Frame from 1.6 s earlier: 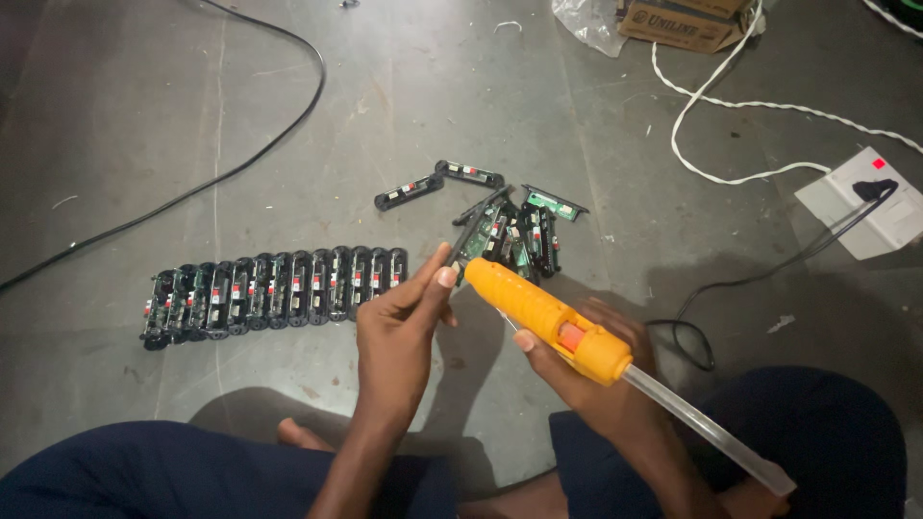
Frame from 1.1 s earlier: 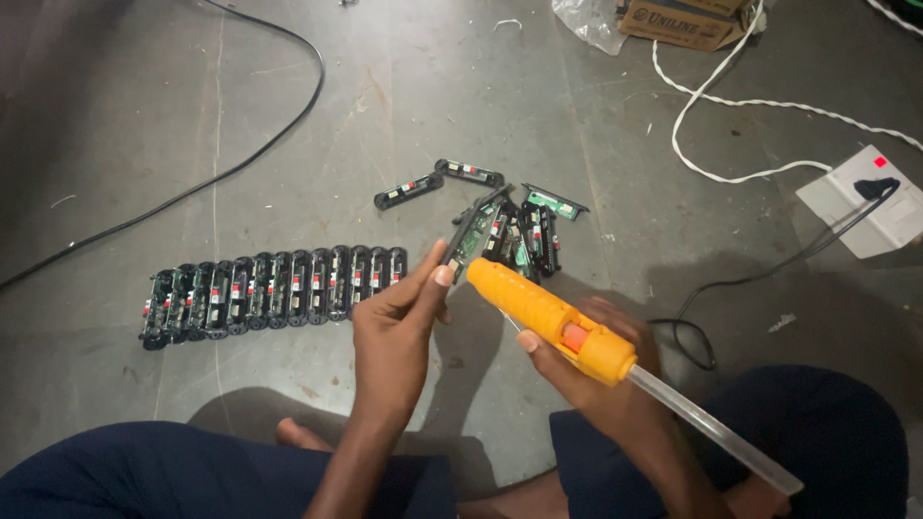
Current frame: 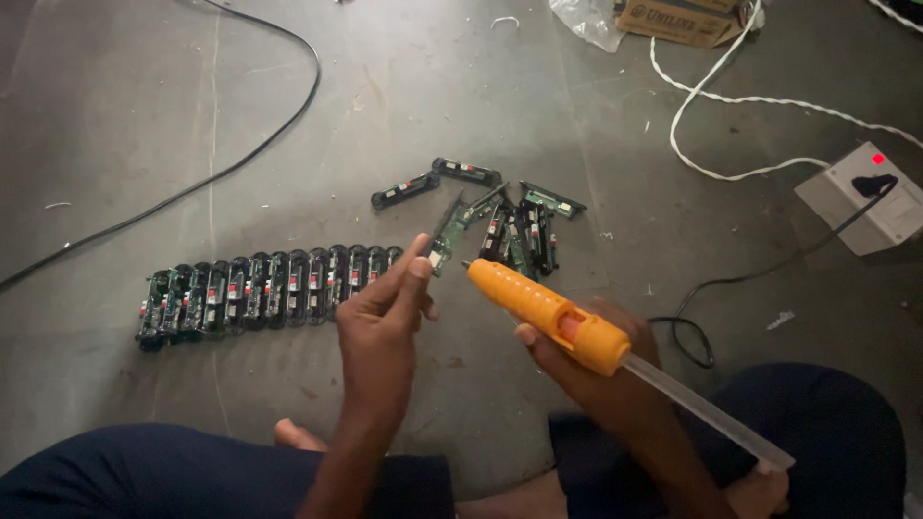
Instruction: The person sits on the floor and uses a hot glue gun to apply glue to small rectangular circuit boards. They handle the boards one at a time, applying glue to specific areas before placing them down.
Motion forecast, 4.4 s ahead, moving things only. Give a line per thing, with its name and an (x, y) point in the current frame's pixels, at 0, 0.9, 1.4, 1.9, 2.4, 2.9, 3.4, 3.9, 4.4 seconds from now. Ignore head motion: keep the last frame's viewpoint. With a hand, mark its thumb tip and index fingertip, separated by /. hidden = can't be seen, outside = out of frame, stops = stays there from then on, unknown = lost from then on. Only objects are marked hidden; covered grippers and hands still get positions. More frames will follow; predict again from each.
yellow hot glue gun: (552, 316) (583, 285) (564, 314) (557, 321) (554, 319) (553, 318) (557, 314) stops
left hand: (425, 267)/(424, 244) (428, 277)/(441, 247) (439, 279)/(442, 246) (450, 285)/(439, 249) stops
right hand: (523, 332)/(550, 327) (555, 324)/(558, 305) (538, 344)/(545, 332) (531, 346)/(545, 330) (525, 343)/(542, 325) (526, 343)/(540, 323) (526, 343)/(546, 332) (528, 339)/(551, 329) (529, 335)/(550, 313)

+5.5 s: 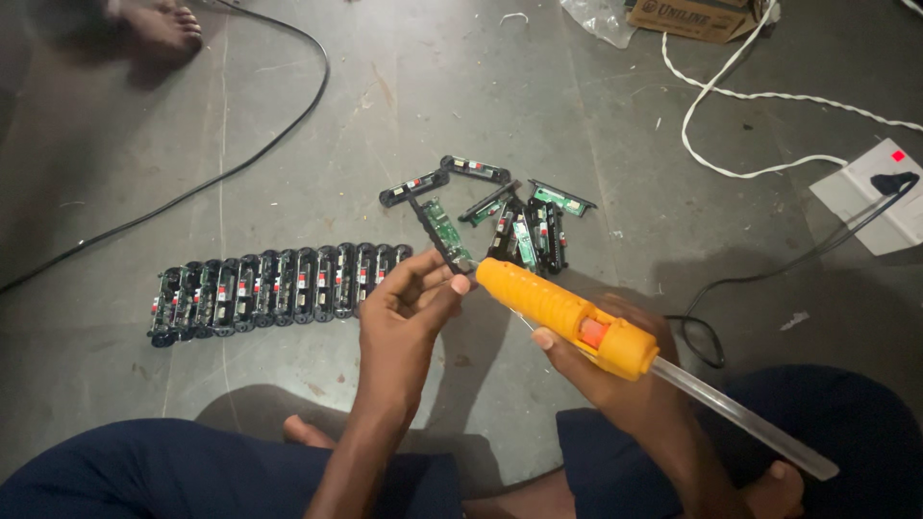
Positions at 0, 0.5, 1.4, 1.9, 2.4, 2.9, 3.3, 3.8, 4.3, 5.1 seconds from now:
yellow hot glue gun: (571, 317) (571, 318) (565, 322) (566, 322) (574, 318) (563, 317) (696, 252) (603, 264) (591, 270) (632, 264)
green circuit board with black faceplate: (441, 234) (435, 235) (425, 238) (427, 240) (427, 240) (428, 242) (439, 250) (471, 283) (489, 300) (518, 307)
left hand: (458, 284)/(451, 252) (457, 280)/(450, 252) (453, 277)/(449, 260) (455, 277)/(449, 263) (454, 279)/(452, 262) (455, 282)/(455, 263) (466, 289)/(454, 261) (508, 318)/(485, 271) (521, 333)/(508, 290) (463, 293)/(484, 295)
right hand: (539, 343)/(565, 335) (541, 344)/(563, 336) (538, 348)/(562, 342) (536, 347)/(563, 346) (544, 340)/(572, 341) (540, 345)/(565, 337) (678, 260)/(663, 272) (565, 301)/(562, 292) (560, 313)/(562, 304) (573, 302)/(594, 297)

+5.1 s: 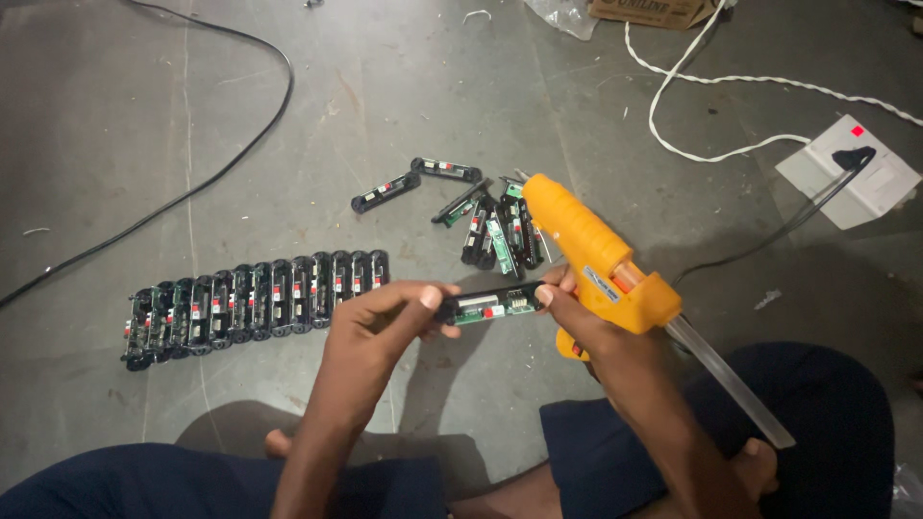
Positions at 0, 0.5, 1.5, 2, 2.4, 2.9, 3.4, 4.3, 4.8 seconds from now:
yellow hot glue gun: (600, 255) (620, 248) (667, 236) (557, 289) (565, 285) (561, 284) (555, 288) (544, 300) (546, 300)
green circuit board with black faceplate: (490, 304) (509, 306) (451, 257) (439, 256) (432, 252) (440, 253) (438, 256) stops
left hand: (434, 294)/(457, 294) (454, 318)/(469, 321) (426, 293)/(441, 273) (413, 285)/(415, 255) (400, 278)/(407, 251) (403, 280)/(414, 251) (402, 281)/(412, 251) stops
right hand: (545, 296)/(565, 290) (559, 289)/(583, 281) (608, 259)/(599, 253) (533, 316)/(530, 322) (537, 315)/(548, 305) (532, 321)/(552, 305) (521, 328)/(543, 313) (514, 327)/(529, 317) (514, 329)/(525, 320)

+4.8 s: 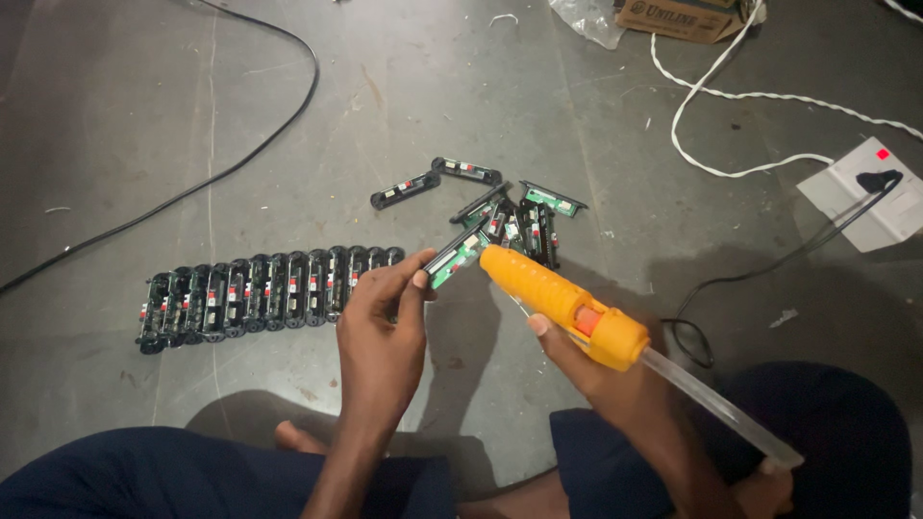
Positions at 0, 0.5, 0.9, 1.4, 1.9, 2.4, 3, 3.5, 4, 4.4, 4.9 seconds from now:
yellow hot glue gun: (568, 306) (569, 303) (590, 282) (573, 308) (550, 317) (545, 318) (548, 318) (547, 320) (546, 317) (648, 261) (558, 311)
right hand: (536, 333)/(545, 324) (535, 327)/(548, 316) (542, 320)/(562, 306) (543, 335)/(554, 322) (525, 337)/(556, 334) (518, 338)/(561, 339) (521, 337)/(556, 334) (522, 343)/(571, 343) (529, 350)/(555, 330) (632, 278)/(615, 301) (534, 338)/(552, 333)

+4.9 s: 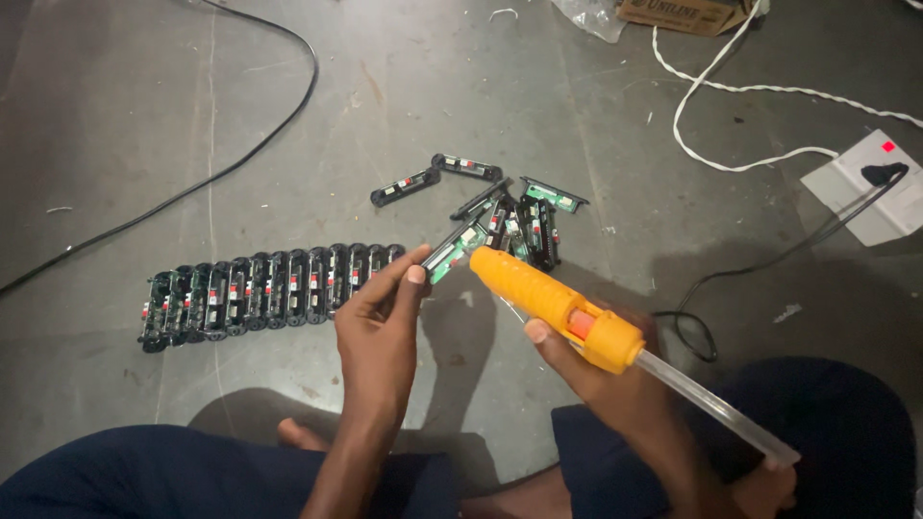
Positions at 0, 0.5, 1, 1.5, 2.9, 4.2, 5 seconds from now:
yellow hot glue gun: (560, 307) (558, 307) (563, 308) (559, 311) (613, 246) (595, 256) (601, 288)
green circuit board with black faceplate: (453, 249) (465, 257) (463, 257) (455, 253) (517, 284) (532, 315) (424, 251)
left hand: (421, 271)/(425, 250) (431, 275)/(438, 252) (428, 272)/(436, 248) (419, 270)/(424, 245) (484, 315)/(497, 292) (538, 377)/(507, 258) (445, 291)/(378, 209)
right hand: (535, 334)/(553, 329) (529, 331)/(550, 319) (534, 330)/(552, 319) (535, 334)/(553, 321) (561, 271)/(568, 272) (550, 284)/(555, 278) (577, 313)/(566, 300)

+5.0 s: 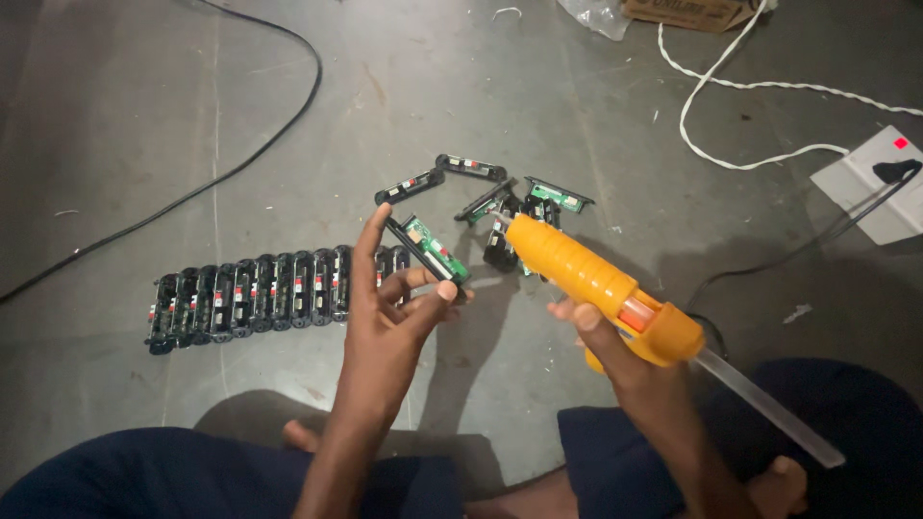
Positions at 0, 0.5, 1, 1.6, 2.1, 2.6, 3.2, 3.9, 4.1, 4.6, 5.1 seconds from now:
yellow hot glue gun: (606, 288) (569, 319) (558, 323) (559, 327) (558, 330) (558, 329) (559, 329) (563, 326) stops
left hand: (449, 293)/(381, 211) (459, 293)/(384, 216) (473, 299)/(403, 219) (474, 303)/(404, 222) (474, 300)/(406, 218) (470, 299)/(397, 219) (468, 296)/(395, 218) (462, 293)/(387, 214) (462, 295)/(389, 214) (456, 295)/(402, 209) (455, 293)/(386, 214)
right hand: (581, 314)/(570, 301) (543, 346)/(557, 333) (533, 344)/(566, 337) (531, 348)/(555, 335) (529, 349)/(556, 343) (525, 346)/(556, 339) (528, 349)/(560, 343) (534, 348)/(566, 344) stops

